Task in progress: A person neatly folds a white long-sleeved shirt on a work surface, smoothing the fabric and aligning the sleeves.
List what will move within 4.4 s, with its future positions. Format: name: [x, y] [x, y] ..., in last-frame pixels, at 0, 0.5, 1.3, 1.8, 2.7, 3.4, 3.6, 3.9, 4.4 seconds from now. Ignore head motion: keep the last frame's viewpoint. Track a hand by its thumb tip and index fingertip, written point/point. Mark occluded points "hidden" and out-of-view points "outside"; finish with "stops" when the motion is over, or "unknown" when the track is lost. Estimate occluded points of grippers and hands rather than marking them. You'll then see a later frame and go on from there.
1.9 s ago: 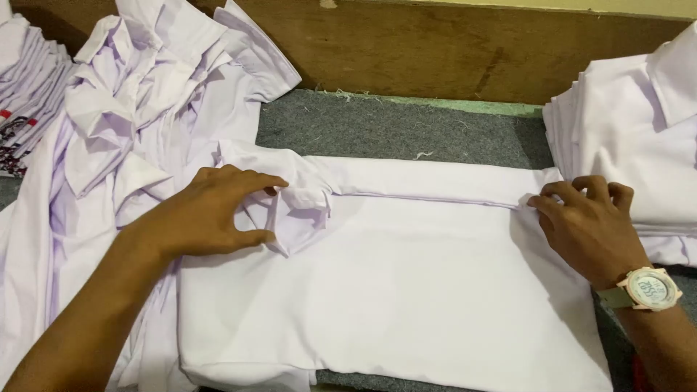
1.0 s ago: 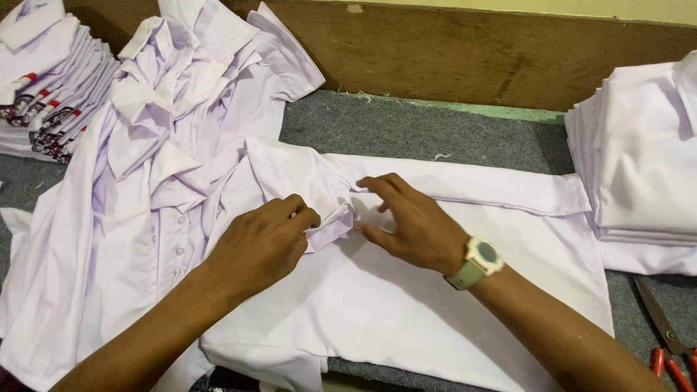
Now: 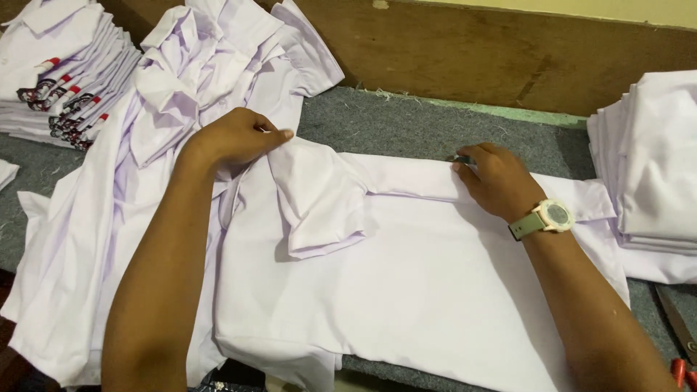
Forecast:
white shirt: [419, 272] [409, 259] [407, 259] [401, 259] [411, 258] [406, 247] stops
left hand: [286, 138]/[277, 141] [281, 126]/[279, 110] [304, 227]/[321, 210] [276, 121]/[272, 103] [289, 165]/[275, 121] [283, 162]/[269, 114] [285, 158]/[268, 110] stops
right hand: [462, 165]/[460, 155] [471, 173]/[486, 167] [520, 159]/[535, 171] [542, 151]/[564, 170] [441, 164]/[437, 153] [447, 138]/[454, 131] [430, 178]/[440, 173] [468, 136]/[463, 143] [461, 159]/[462, 161]

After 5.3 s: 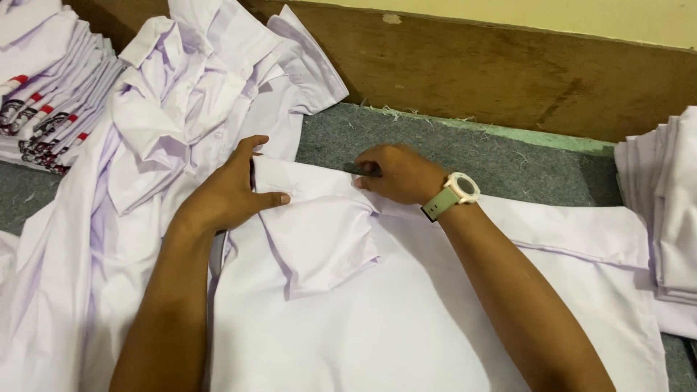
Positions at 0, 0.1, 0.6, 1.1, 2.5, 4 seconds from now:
left hand: [283, 199]/[263, 140] [281, 197]/[264, 141] [276, 194]/[261, 137] [271, 186]/[255, 138] [299, 213]/[321, 220] [312, 218]/[304, 158]
right hand: [360, 183]/[354, 170] [359, 186]/[357, 181] [444, 101]/[460, 56] [350, 246]/[349, 211] [378, 223]/[370, 217] [396, 202]/[389, 198]

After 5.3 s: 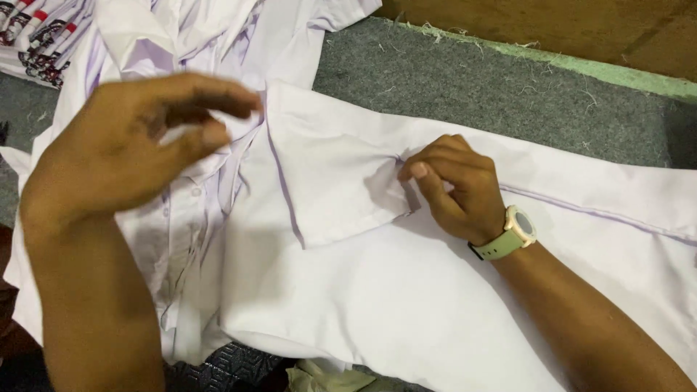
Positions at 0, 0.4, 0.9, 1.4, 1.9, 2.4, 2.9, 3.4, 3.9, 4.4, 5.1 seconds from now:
white shirt: [463, 267] [460, 263] [451, 262] [455, 256] [447, 256] [443, 245] [445, 247] [444, 249] [442, 258] [451, 253] [447, 249]
left hand: [231, 134]/[253, 99] [298, 84]/[293, 98] [304, 123]/[294, 72] [309, 155]/[307, 65] [298, 163]/[300, 63] [296, 159]/[299, 62] [290, 159]/[297, 64] [289, 160]/[298, 64] [287, 156]/[292, 59] [336, 211]/[366, 126] [328, 195]/[332, 86]
right hand: [417, 166]/[403, 180] [423, 171]/[418, 147] [428, 172]/[424, 164] [435, 152]/[433, 153] [416, 127]/[410, 136] [358, 153]/[355, 143] [465, 48]/[498, 12] [328, 180]/[324, 165] [404, 65]/[417, 92] [418, 186]/[417, 143] [426, 185]/[439, 130]

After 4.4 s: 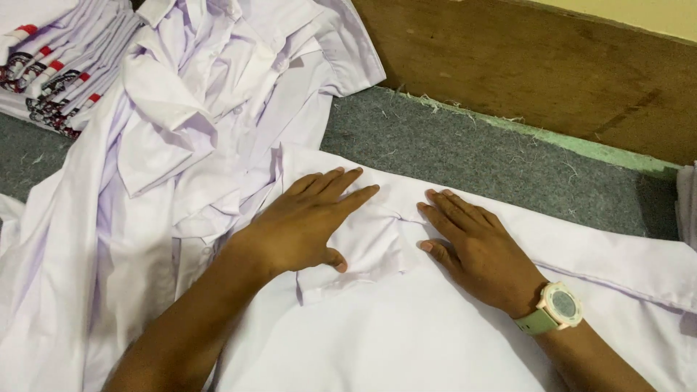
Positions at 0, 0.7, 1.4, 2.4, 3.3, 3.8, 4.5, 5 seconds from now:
left hand: [341, 268]/[374, 187] [337, 254]/[345, 152] [286, 143]/[284, 115] [282, 137]/[284, 131] [289, 184]/[297, 136] [282, 189]/[292, 137] [280, 189]/[290, 131] [281, 190]/[297, 131]
right hand: [424, 248]/[422, 205] [431, 246]/[441, 193] [385, 178]/[386, 174] [392, 163]/[395, 172] [401, 168]/[403, 148] [419, 147]/[414, 143] [398, 164]/[406, 160] [488, 187]/[511, 136]

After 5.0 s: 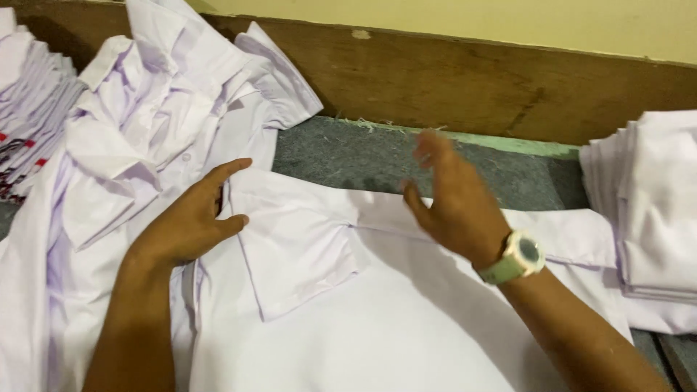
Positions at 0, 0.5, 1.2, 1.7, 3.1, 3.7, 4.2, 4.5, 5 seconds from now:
white shirt: [403, 310] [399, 312] [399, 310] [398, 312] [401, 309] [399, 314] [398, 317] [401, 308] [407, 297]
left hand: [231, 219]/[240, 164] [235, 218]/[247, 178] [234, 217]/[246, 181] [232, 219]/[246, 182] [254, 233]/[250, 177] [255, 245]/[242, 176] [269, 227]/[232, 159] [239, 182]/[231, 157] [237, 179]/[230, 156]
right hand: [413, 186]/[421, 140] [498, 261]/[504, 221] [612, 184]/[587, 178] [593, 221]/[587, 227] [482, 218]/[489, 182] [516, 231]/[532, 196] [384, 211]/[396, 166] [310, 197]/[304, 171] [304, 179]/[319, 187]

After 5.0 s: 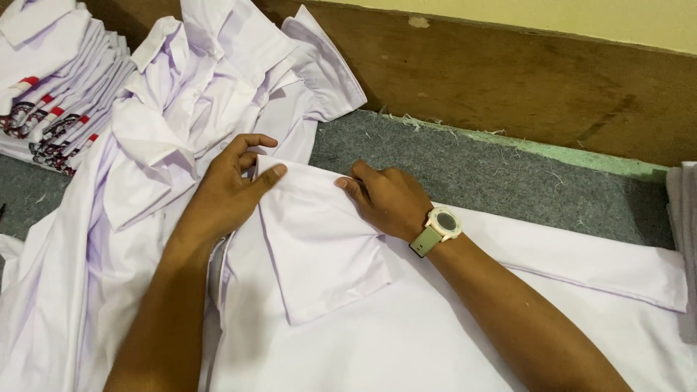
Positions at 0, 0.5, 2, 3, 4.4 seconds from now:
white shirt: [441, 318] [439, 322] [441, 320] [435, 316] [469, 352]
left hand: [274, 171]/[269, 147] [284, 203]/[301, 174] [358, 302]/[367, 257] [350, 318]/[362, 270] [399, 291]/[365, 255]
right hand: [342, 178]/[357, 187] [355, 163]/[363, 189] [387, 239]/[386, 231] [394, 228]/[389, 215] [394, 228]/[391, 221]

